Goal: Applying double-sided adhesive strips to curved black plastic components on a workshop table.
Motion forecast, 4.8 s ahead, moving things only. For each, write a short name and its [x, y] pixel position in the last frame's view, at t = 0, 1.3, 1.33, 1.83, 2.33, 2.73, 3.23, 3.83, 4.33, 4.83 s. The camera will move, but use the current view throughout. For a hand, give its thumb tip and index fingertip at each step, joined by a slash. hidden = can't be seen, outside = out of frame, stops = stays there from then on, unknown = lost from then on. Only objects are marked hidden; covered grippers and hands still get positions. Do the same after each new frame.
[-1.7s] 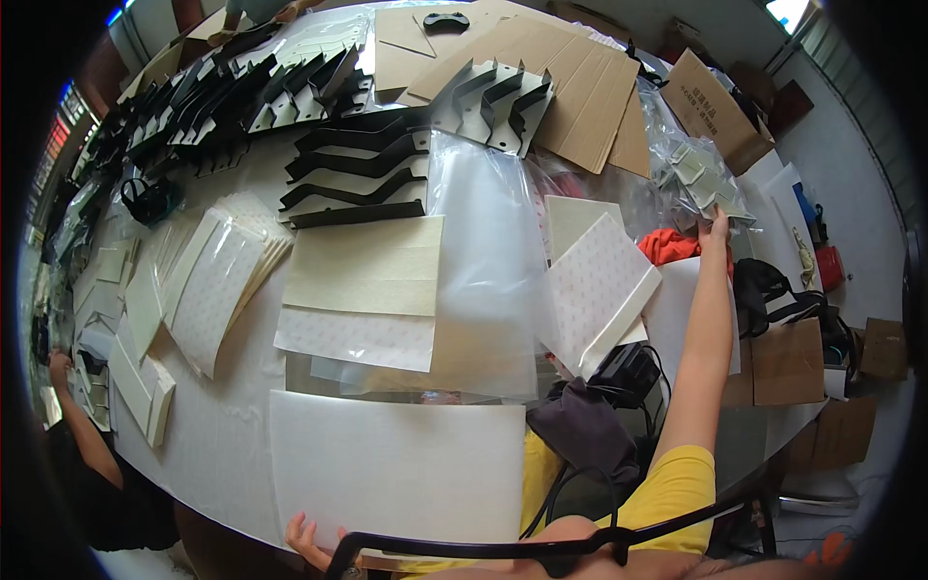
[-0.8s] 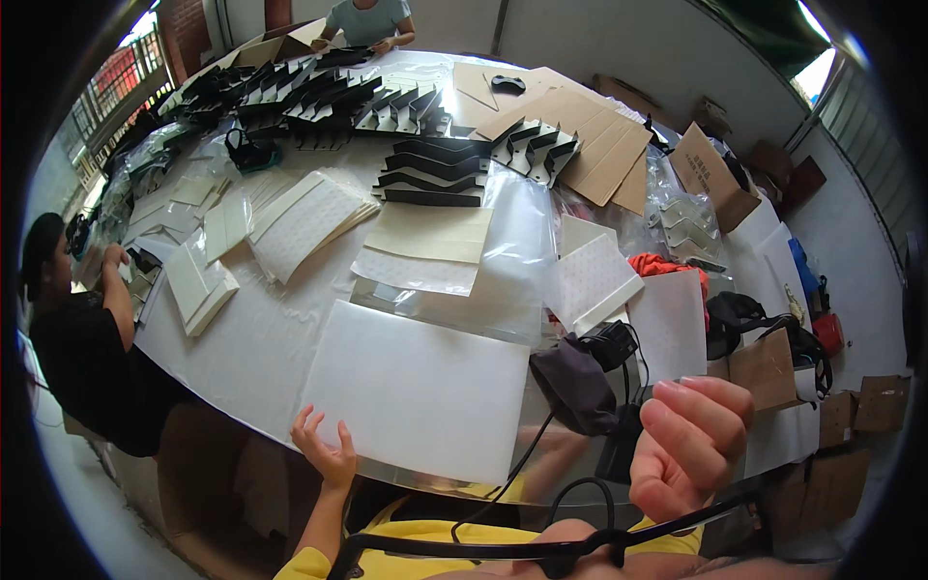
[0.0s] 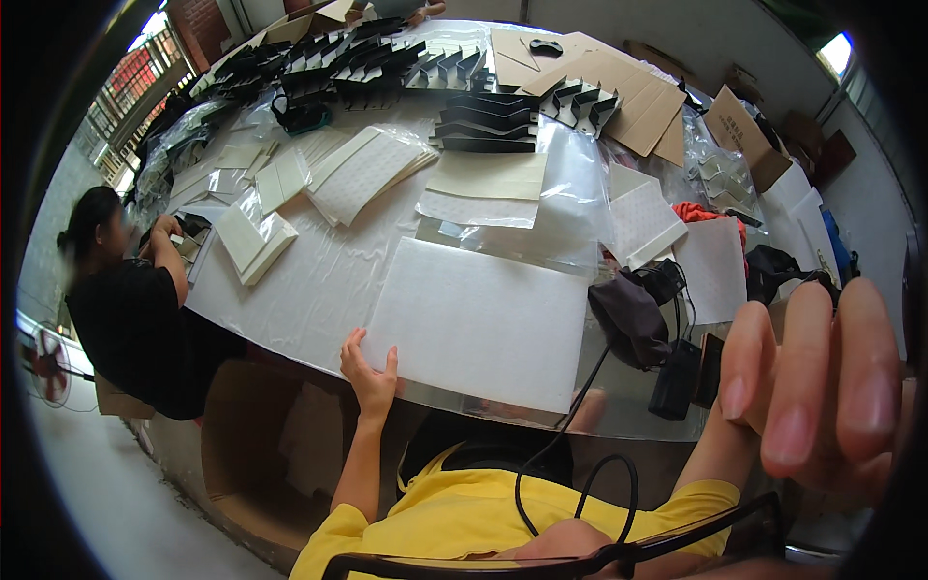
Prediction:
large backing sheet with adhesive strips: [483, 188] [492, 193] [495, 193] [496, 189] [500, 198] [504, 196] [504, 194] [507, 191] stops
long cream adhesive strip: [481, 191] [493, 199] [496, 200] [513, 199] [516, 202] [517, 200] [516, 198] [515, 195] [520, 199] [524, 196]
left hand: [393, 351]/[363, 332] [445, 203]/[428, 191] [450, 207]/[433, 193] [451, 213]/[426, 190] [448, 219]/[433, 186] [452, 218]/[431, 177] [458, 219]/[420, 164] [454, 215]/[423, 164] [458, 219]/[428, 161] [463, 221]/[441, 164]

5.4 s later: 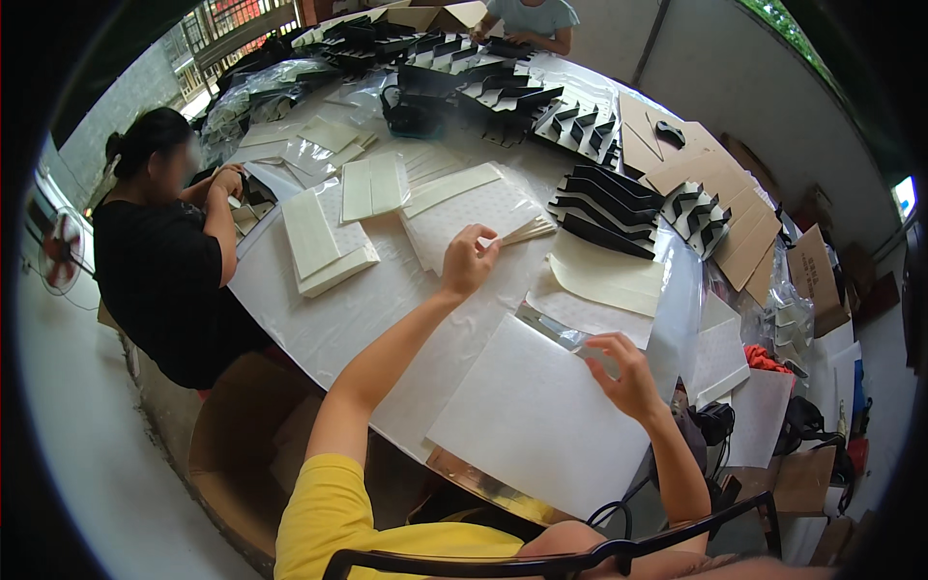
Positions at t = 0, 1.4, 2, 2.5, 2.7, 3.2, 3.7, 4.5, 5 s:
stack of curved black plastic components: [606, 210] [594, 335] [552, 422] [548, 428] stops
left hand: [504, 244]/[497, 234] [539, 296]/[545, 288] [508, 386]/[513, 373] [463, 393]/[465, 374] [459, 399]/[460, 375] [459, 406]/[457, 388] [525, 371]/[530, 350] [529, 283]/[529, 281] [530, 295]/[530, 271]
right hand: [590, 362]/[593, 344] [664, 431]/[647, 411] [618, 457]/[632, 435] [625, 470]/[640, 447] [634, 470]/[649, 447] [632, 474]/[650, 452] [634, 402]/[634, 389] [631, 324]/[634, 319] [558, 279]/[570, 272]

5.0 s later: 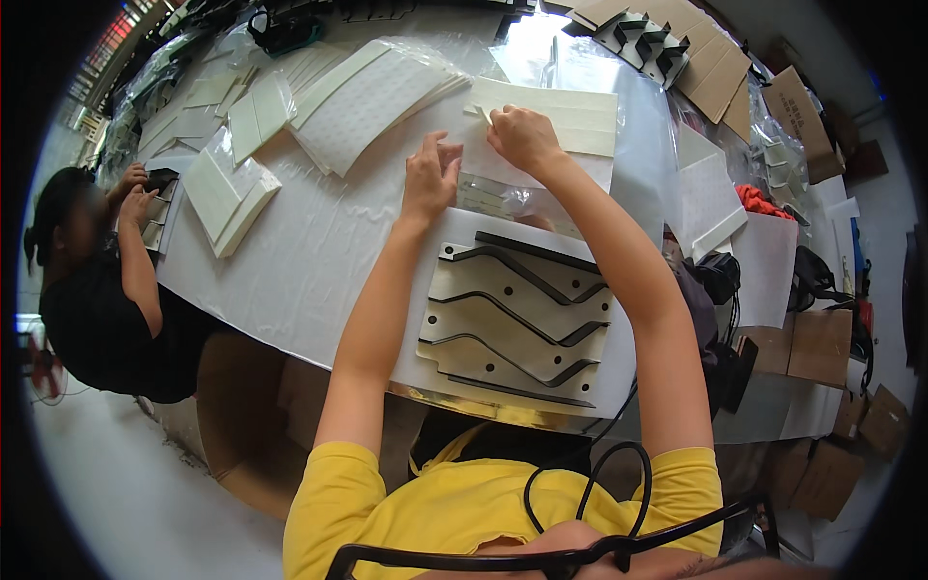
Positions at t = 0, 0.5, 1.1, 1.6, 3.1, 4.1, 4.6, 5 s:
large backing sheet with adhesive strips: [560, 138] [542, 138] stops
long cream adhesive strip: [564, 141] [647, 115] [761, 303] [588, 324] [505, 330] stops
left hand: [459, 164]/[451, 137] [474, 160]/[488, 117] [659, 341]/[647, 293] [496, 299]/[499, 253] [448, 300]/[429, 276] [453, 295]/[438, 277] [459, 290]/[440, 278] [464, 284]/[437, 277]
right hand: [488, 137]/[502, 126] [699, 115]/[693, 115] [654, 323]/[669, 337] [667, 317]/[695, 289] [588, 354]/[591, 351] stops

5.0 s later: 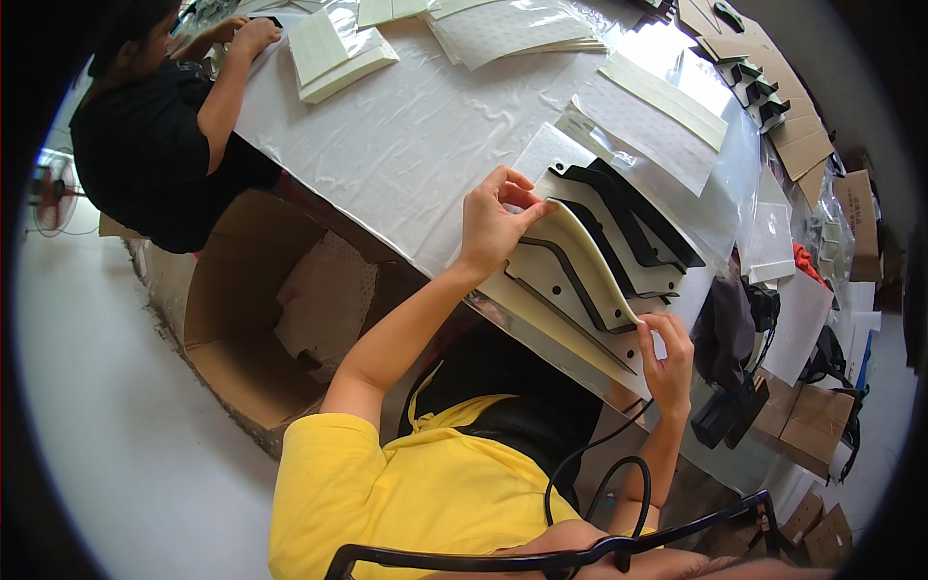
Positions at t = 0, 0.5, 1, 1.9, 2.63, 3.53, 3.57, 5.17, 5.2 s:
long cream adhesive strip: [592, 257] [594, 254] [596, 255] [588, 260] [585, 258] [588, 261] [586, 261] [593, 276] [592, 277]
left hand: [556, 207]/[532, 191] [547, 215]/[530, 185] [546, 210]/[543, 180] [563, 214]/[560, 204] [568, 215]/[556, 200] [573, 216]/[570, 203] [572, 216]/[570, 203] [578, 223]/[583, 213] [585, 234]/[592, 223]
right hand: [645, 325]/[646, 322] [649, 323]/[650, 321] [650, 321]/[650, 321] [640, 325]/[641, 323] [635, 323]/[639, 322] [640, 318]/[642, 320] [641, 317]/[642, 320] [675, 327]/[730, 315] [668, 329]/[715, 314]

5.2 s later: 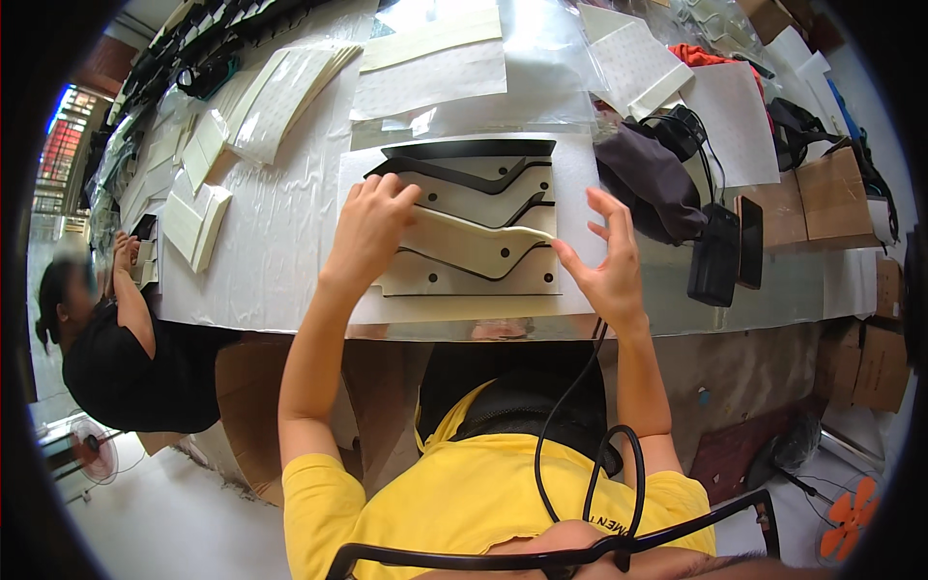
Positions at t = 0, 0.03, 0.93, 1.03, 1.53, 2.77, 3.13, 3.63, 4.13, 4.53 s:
large backing sheet with adhesive strips: [431, 64] [431, 64] [431, 64] [431, 64] [431, 64] [440, 76] [432, 80] [424, 84] [433, 92] [448, 111]
long cream adhesive strip: [471, 239] [471, 241] [427, 224] [426, 224] [436, 230] [455, 234] stops
left hand: [417, 211]/[412, 201] [428, 214]/[423, 202] [519, 228]/[504, 226] [519, 225]/[503, 226] [532, 212]/[511, 213] [392, 87]/[363, 78] [381, 78]/[375, 70] [368, 84]/[374, 65] [369, 105]/[369, 91] [343, 116]/[329, 101]
right hand: [568, 228]/[620, 171] [565, 234]/[604, 182] [549, 210]/[549, 202] [549, 208]/[549, 201] [551, 204]/[556, 200] [369, 361]/[293, 385] [415, 86]/[404, 76] [373, 65]/[365, 40] [385, 90]/[383, 85] [408, 64]/[408, 67]

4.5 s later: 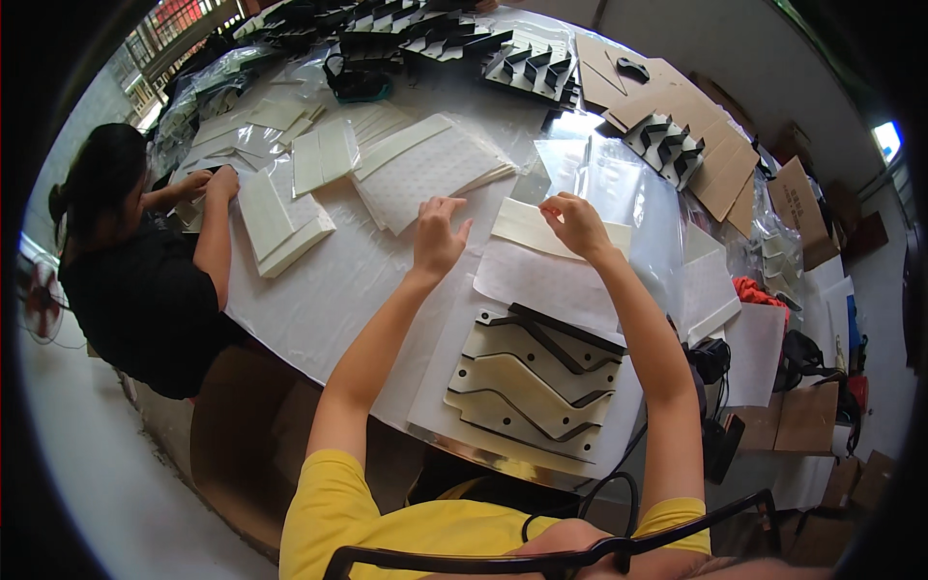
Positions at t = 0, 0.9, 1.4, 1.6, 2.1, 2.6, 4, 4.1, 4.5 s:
large backing sheet with adhesive strips: [551, 267] [556, 267] [556, 267] [556, 267] [556, 267] [556, 267] [556, 267] [556, 267] [554, 244]
small sheet with wide adhesive strips: [325, 157] [316, 149] [387, 156] [394, 156] [391, 158] [389, 267] stops
patterned backing sheet with narrow strip: [708, 294] [708, 294] [708, 294] [708, 294] [708, 294] [708, 294] [704, 309] [702, 305] [731, 255]
left hand: [470, 224]/[465, 202] [325, 180]/[320, 160] [360, 199]/[385, 176] [357, 195]/[377, 172] [344, 174]/[339, 167] [340, 253]/[330, 242] [485, 190]/[502, 182] [561, 249]/[578, 229] [593, 277]/[601, 241]
right hand: [545, 213]/[543, 214] [597, 299]/[593, 288] [604, 305]/[601, 293] [611, 310]/[608, 298] [632, 324]/[632, 310] [626, 326]/[626, 314] [722, 324]/[735, 321] [716, 318]/[735, 318] [756, 282]/[764, 279]

